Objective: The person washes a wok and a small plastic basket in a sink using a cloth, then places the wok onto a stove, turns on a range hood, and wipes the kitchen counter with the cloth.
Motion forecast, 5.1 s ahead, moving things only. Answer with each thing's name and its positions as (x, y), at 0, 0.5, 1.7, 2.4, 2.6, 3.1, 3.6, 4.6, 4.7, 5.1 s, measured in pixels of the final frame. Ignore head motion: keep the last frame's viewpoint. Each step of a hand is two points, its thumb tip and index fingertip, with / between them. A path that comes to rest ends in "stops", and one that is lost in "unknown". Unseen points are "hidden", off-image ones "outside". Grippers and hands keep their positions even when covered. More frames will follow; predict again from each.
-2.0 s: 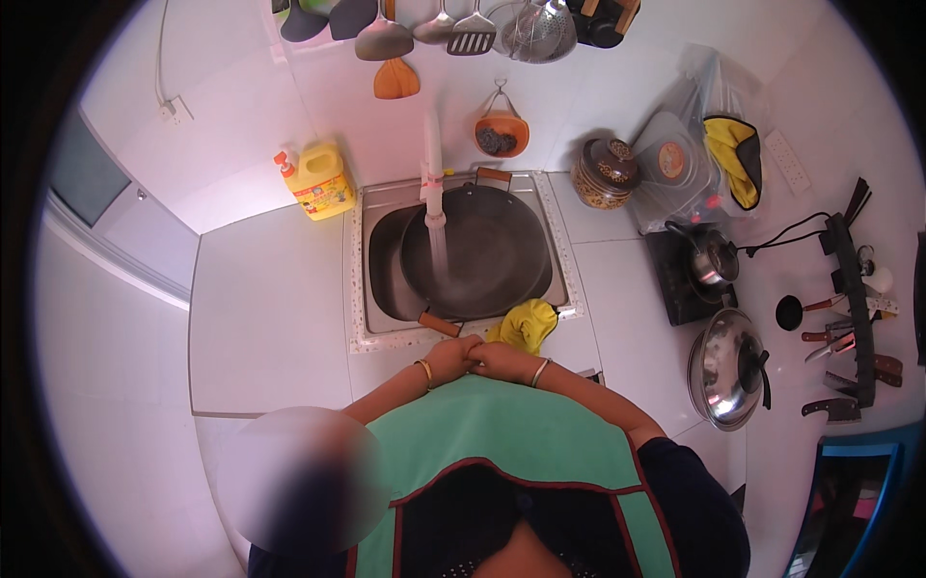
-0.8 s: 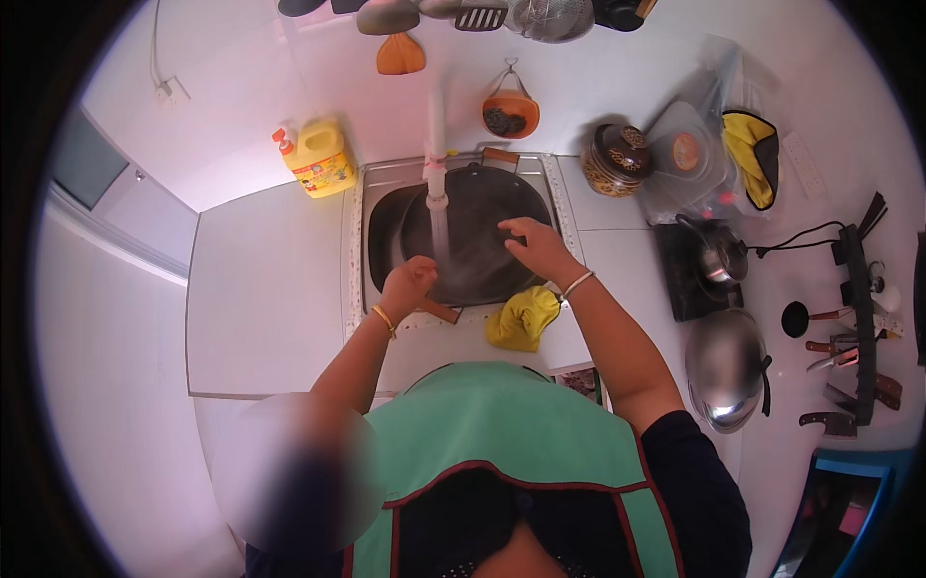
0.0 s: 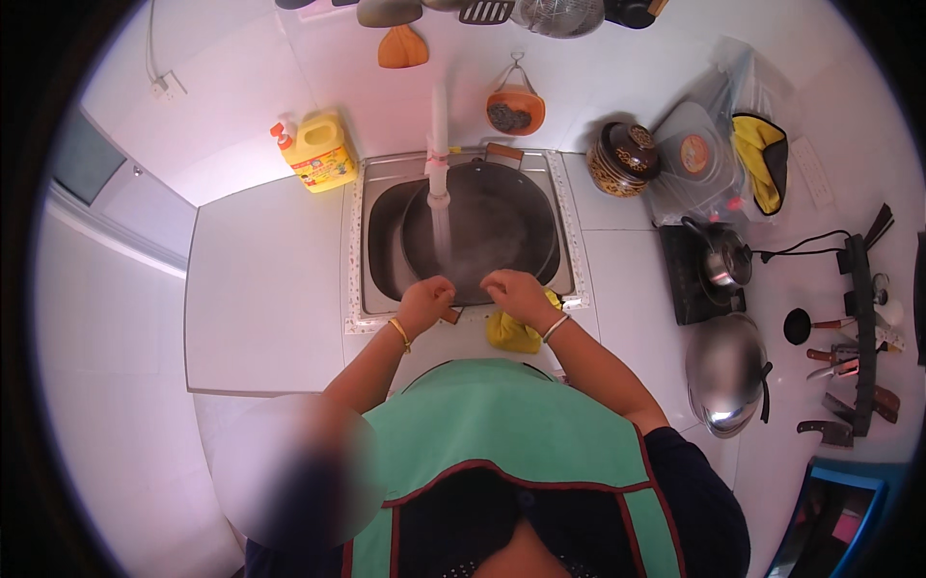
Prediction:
right hand: (490, 288)/(486, 284) (488, 294)/(484, 290) (481, 289)/(477, 287) (477, 284)/(473, 281) (477, 284)/(473, 281) (475, 310)/(471, 307) (465, 332)/(462, 327) (457, 330)/(455, 326) stops

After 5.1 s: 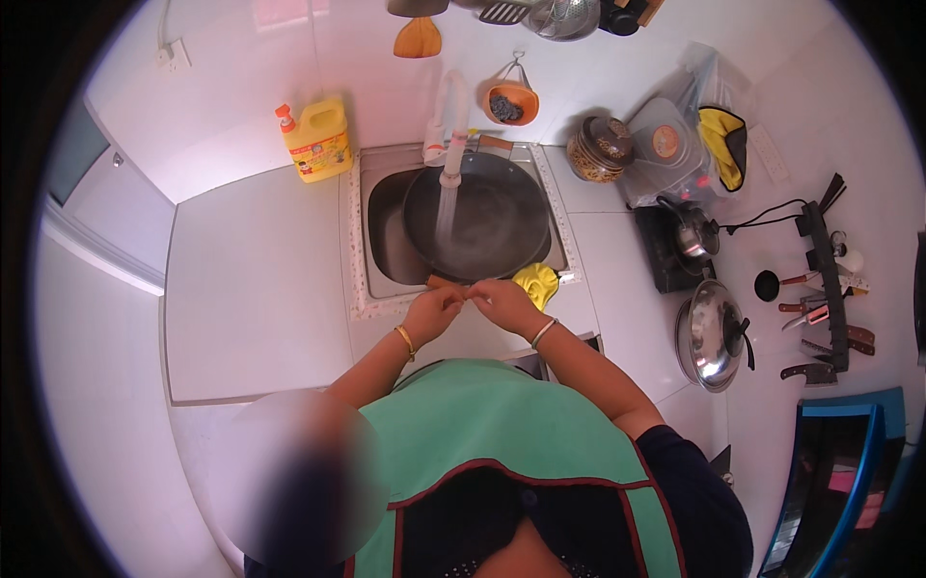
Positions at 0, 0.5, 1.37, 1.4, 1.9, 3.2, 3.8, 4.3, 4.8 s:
black wok with wooden handles: (476, 217) (476, 217) (476, 217) (476, 217) (476, 217) (470, 222) (479, 215) (476, 224) (514, 227)
left hand: (458, 306)/(457, 303) (461, 306)/(459, 303) (464, 301)/(465, 298) (465, 301)/(465, 298) (447, 265)/(446, 264) (447, 168)/(449, 166) (465, 244)/(462, 238) (435, 299)/(437, 303) (443, 271)/(446, 279)
right hand: (476, 299)/(473, 294) (477, 299)/(473, 295) (479, 296)/(475, 292) (479, 295)/(476, 291) (485, 274)/(480, 273) (502, 147)/(503, 145) (480, 177)/(474, 166) (489, 155)/(485, 145) (556, 169)/(563, 169)

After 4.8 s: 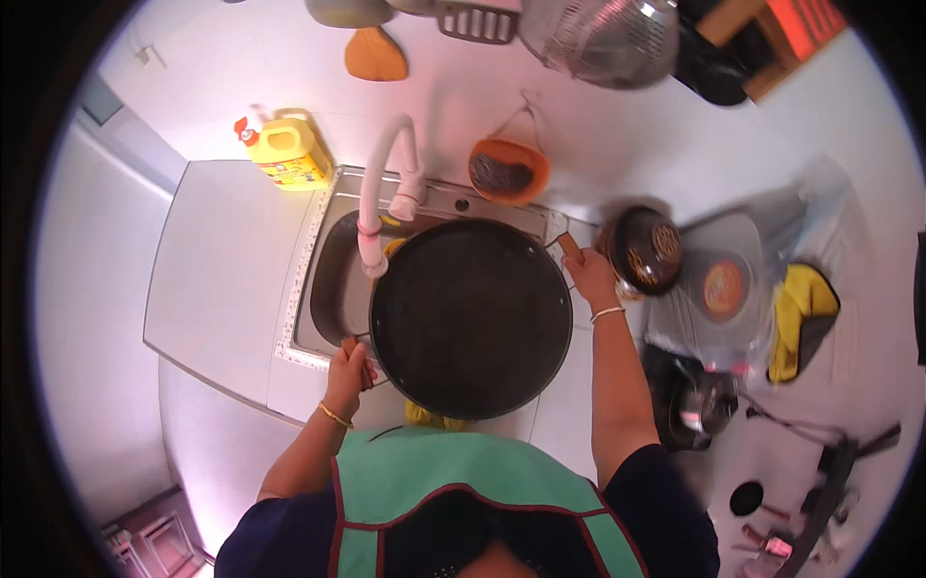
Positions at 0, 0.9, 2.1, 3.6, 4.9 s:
black wok with wooden handles: (472, 319) outside outside stops
steel domed lid with black handle: (663, 507) (663, 507) (663, 507) outside outside
left hand: (363, 345)/(365, 353) (543, 507)/(528, 506) outside outside unknown
right hand: (564, 259)/(577, 260) outside outside unknown

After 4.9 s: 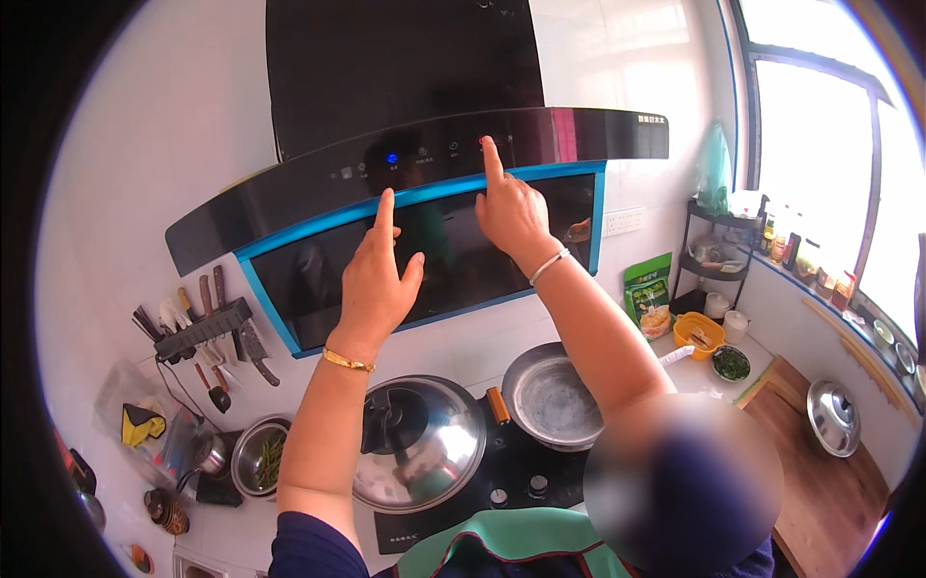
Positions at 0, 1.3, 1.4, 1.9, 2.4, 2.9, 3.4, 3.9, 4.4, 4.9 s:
yellow cleaning cloth: outside outside outside outside outside outside (390, 541) (348, 535) (236, 576) outside
left hand: (416, 257)/(391, 195) outside outside outside outside outside (375, 537)/(371, 526) (350, 545)/(352, 543) (234, 577)/(233, 575) unknown
right hand: (487, 197)/(494, 140) outside outside outside outside outside (399, 529)/(407, 517) (366, 542)/(360, 527) (243, 574)/(237, 564) outside

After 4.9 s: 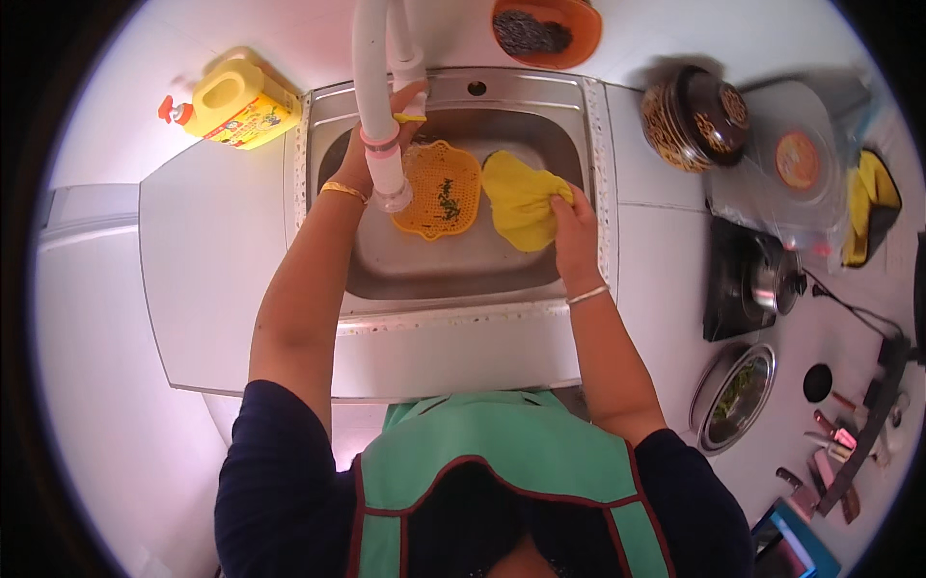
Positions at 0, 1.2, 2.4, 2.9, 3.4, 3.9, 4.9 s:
yellow cleaning cloth: (524, 201) (520, 259) (507, 295) (503, 244) (522, 291) (473, 283) (445, 274)
small orange plastic basket: (435, 189) (431, 177) (462, 230) (510, 185) (500, 225) (434, 232) (429, 211)
white gooseneck faucet: (378, 94) (375, 108) (375, 108) (375, 108) (391, 89) (389, 116) (389, 116)
left hand: (413, 123)/(420, 90) (376, 182)/(370, 152) (421, 247)/(424, 248) (396, 287)/(402, 279) (404, 126)/(415, 108) (365, 240)/(363, 227) (375, 239)/(374, 228)
right hand: (551, 199)/(548, 184) (553, 263)/(547, 250) (504, 260)/(503, 249) (538, 216)/(534, 222) (530, 274)/(527, 267) (477, 257)/(471, 252) (479, 236)/(460, 233)

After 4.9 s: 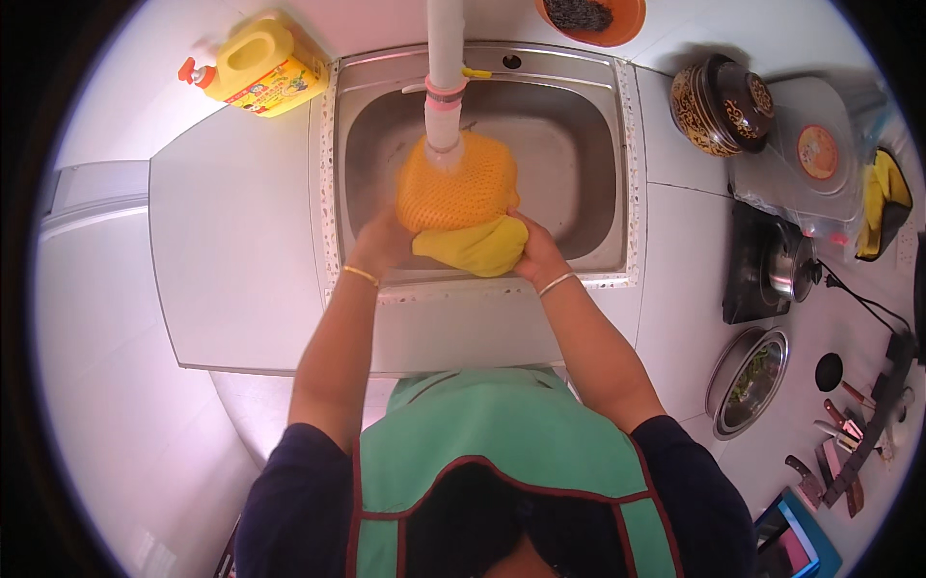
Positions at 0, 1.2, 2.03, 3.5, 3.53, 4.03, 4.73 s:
yellow cleaning cloth: (475, 246) (492, 211) (534, 230) (574, 240) (571, 234) (485, 180) (480, 212)
small orange plastic basket: (457, 184) (442, 174) (471, 204) (457, 177) (460, 178) (488, 184) (492, 181)
left hand: (401, 211)/(399, 200) (391, 190)/(399, 193) (434, 192)/(435, 161) (425, 205)/(430, 199) (428, 205)/(432, 198) (450, 220)/(442, 180) (440, 206)/(425, 164)
right hand: (510, 208)/(490, 205) (491, 186)/(495, 180) (529, 195)/(532, 186) (603, 207)/(600, 201) (603, 197)/(599, 190) (482, 207)/(495, 178) (489, 218)/(486, 201)

